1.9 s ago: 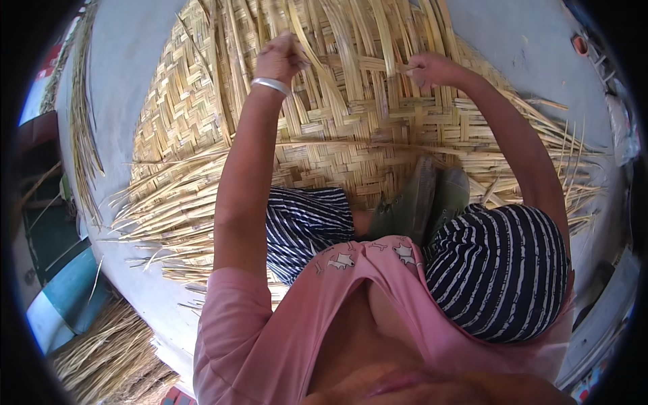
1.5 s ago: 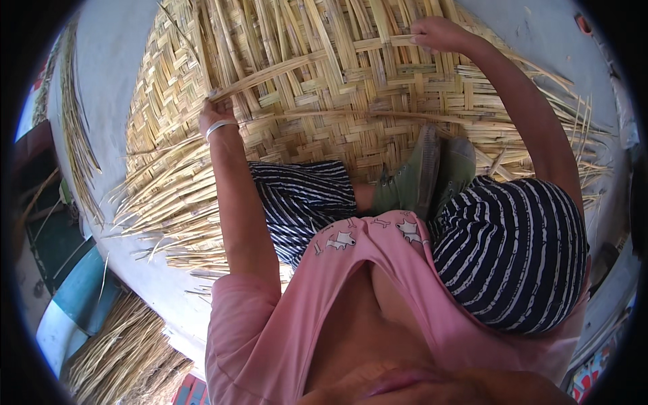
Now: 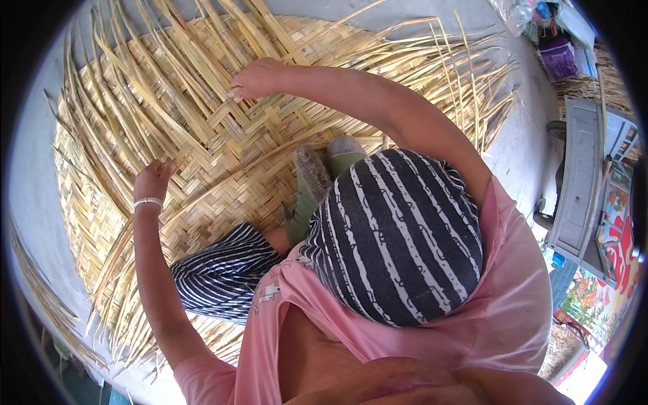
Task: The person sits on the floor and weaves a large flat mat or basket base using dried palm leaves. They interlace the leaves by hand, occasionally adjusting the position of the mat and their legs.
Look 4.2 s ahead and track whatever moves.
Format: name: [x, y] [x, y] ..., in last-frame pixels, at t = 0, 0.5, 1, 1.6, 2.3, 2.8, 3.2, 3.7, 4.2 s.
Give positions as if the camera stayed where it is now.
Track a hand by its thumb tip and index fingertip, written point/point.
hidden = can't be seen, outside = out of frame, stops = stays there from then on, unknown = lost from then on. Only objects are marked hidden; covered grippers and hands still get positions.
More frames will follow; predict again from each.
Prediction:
long dried palm leaf strip: [200, 132] [207, 129] [214, 144] [260, 91] [213, 141] [208, 148] stops
left hand: [172, 164]/[162, 172] [191, 143]/[185, 152] [201, 149]/[196, 153] [258, 105]/[250, 96] [249, 94]/[243, 102] stops
right hand: [230, 98]/[244, 93] [241, 96]/[252, 90] [251, 102]/[265, 95] [299, 80]/[295, 74] [270, 65]/[274, 63] [256, 65]/[256, 58] [256, 65]/[253, 54] [255, 63]/[251, 58] [250, 54]/[253, 55]

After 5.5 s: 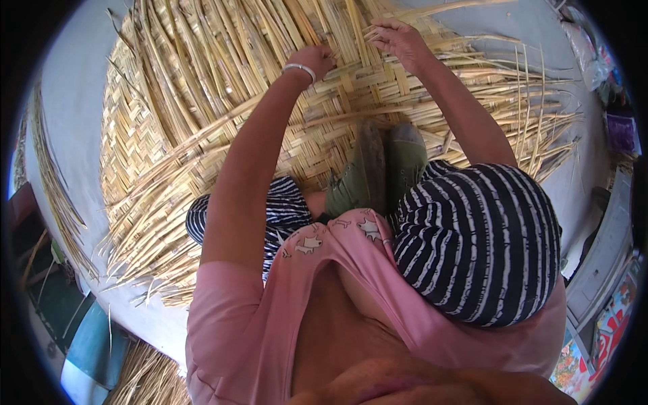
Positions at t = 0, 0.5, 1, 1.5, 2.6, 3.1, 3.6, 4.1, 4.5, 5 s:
long dried palm leaf strip: [344, 71] [344, 71] [345, 70] [351, 69] [348, 66] [350, 66] [349, 73] [255, 98] [220, 116] [220, 115]
left hand: [333, 60]/[328, 59] [329, 78]/[319, 61] [332, 81]/[326, 61] [350, 80]/[321, 55] [336, 32]/[336, 33] [333, 32]/[327, 30] [335, 81]/[330, 62] [276, 110]/[267, 102] [206, 118]/[210, 124] [191, 124]/[202, 118]
right hand: [379, 28]/[372, 23] [385, 43]/[385, 37] [379, 49]/[385, 47] [382, 50]/[387, 47] [379, 52]/[384, 52] [376, 52]/[383, 49] [378, 67]/[380, 56] [389, 74]/[373, 51] [405, 75]/[384, 56] [268, 89]/[252, 79]

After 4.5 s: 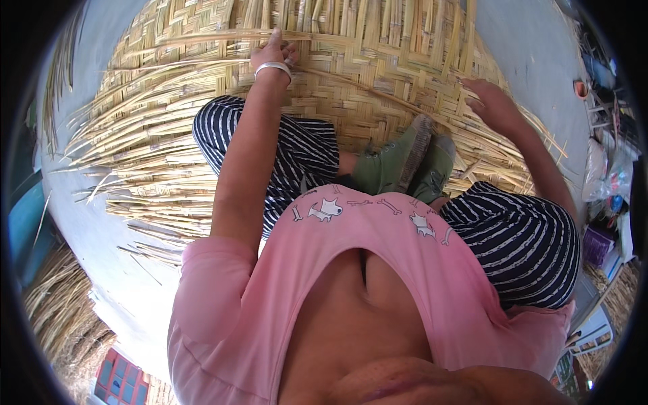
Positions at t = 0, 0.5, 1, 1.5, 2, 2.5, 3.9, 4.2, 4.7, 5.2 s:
long dried palm leaf strip: [289, 36] [277, 34] [310, 15] [322, 16] [329, 8] [312, 18] [266, 20] [267, 22] [261, 19] [263, 17]
left hand: [278, 29]/[271, 40] [262, 25]/[272, 27] outside [320, 13]/[318, 8] [334, 6]/[336, 7] [294, 16]/[297, 10] [322, 27]/[318, 27] [329, 32]/[317, 30] [326, 26]/[328, 29] [323, 24]/[326, 26]
right hand: [473, 101]/[465, 78] [356, 41]/[346, 24] [335, 27]/[343, 28] [336, 27]/[349, 36] [339, 22]/[346, 29] [337, 41]/[334, 28] [318, 1]/[321, 2] [321, 2]/outside [321, 7]/[322, 6] outside

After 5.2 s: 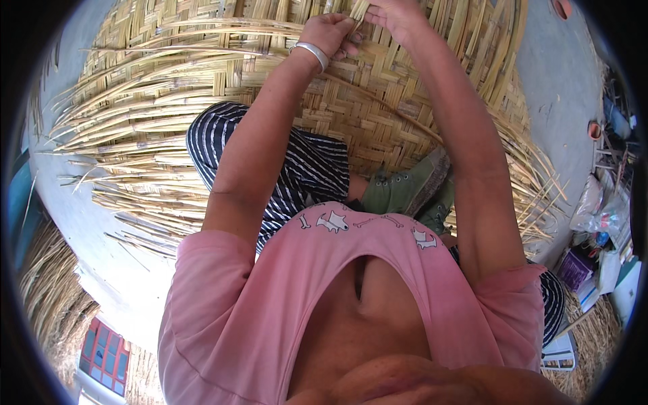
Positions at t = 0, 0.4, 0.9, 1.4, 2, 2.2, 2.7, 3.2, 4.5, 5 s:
long dried palm leaf strip: [289, 26] [287, 32] [292, 24] [282, 20] [265, 30] [225, 45] [225, 45] hidden hidden hidden
pale tapered palm leaf strip: [359, 8] [347, 12] outside outside outside [361, 23] [359, 22] [367, 24] [355, 41] [353, 46]
left hand: [353, 21]/[355, 23] [346, 22]/[348, 23] [354, 27]/[354, 33] [351, 29]/[354, 32] [347, 29]/[349, 20] [321, 11]/[320, 3] [313, 10]/[313, 7] [349, 45]/[343, 38] [336, 56]/[337, 56] [337, 56]/[335, 57]
right hand: outside [350, 1]/[357, 8] outside/[362, 1] [370, 2]/[371, 2] [349, 16]/[344, 15] [360, 51]/[356, 48] [350, 34]/[358, 38] [359, 32]/[357, 31] [362, 28]/[360, 24] [357, 37]/[354, 32]

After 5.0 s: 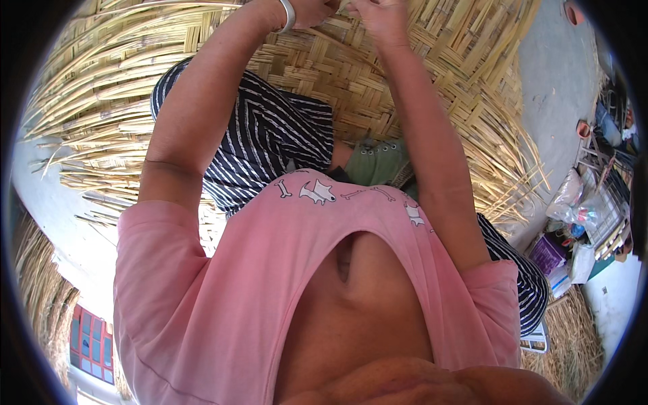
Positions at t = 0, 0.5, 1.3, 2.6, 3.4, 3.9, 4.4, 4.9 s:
left hand: [329, 13]/[326, 14] outside [331, 3]/[326, 2] outside outside outside outside outside
right hand: outside outside outside outside [377, 6]/[387, 4] [372, 6]/[380, 5] outside outside

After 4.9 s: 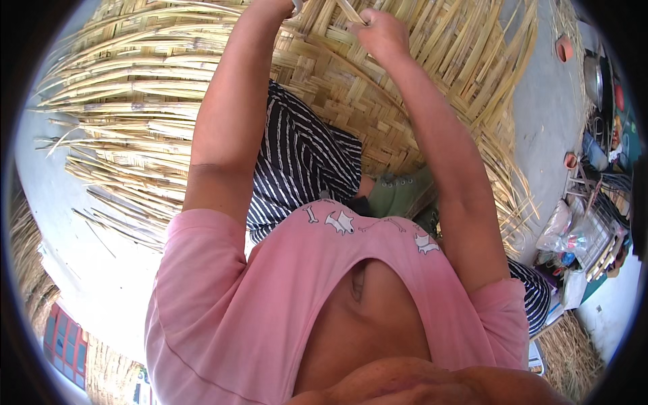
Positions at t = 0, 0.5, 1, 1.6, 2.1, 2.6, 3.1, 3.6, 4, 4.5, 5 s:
long dried palm leaf strip: [346, 9] [369, 10] [375, 11] [357, 20] [343, 10] [301, 7] [283, 2] outside outside outside outside
left hand: outside outside outside outside outside [286, 2]/outside outside outside outside outside outside
right hand: [347, 25]/[359, 26] [356, 25]/[366, 30] [361, 26]/[369, 33] [358, 22]/[363, 30] [347, 29]/[351, 18] [345, 28]/[351, 25] [343, 21]/[337, 11] [290, 7]/[305, 8] outside/[316, 6] outside/[312, 8] [304, 4]/[311, 7]

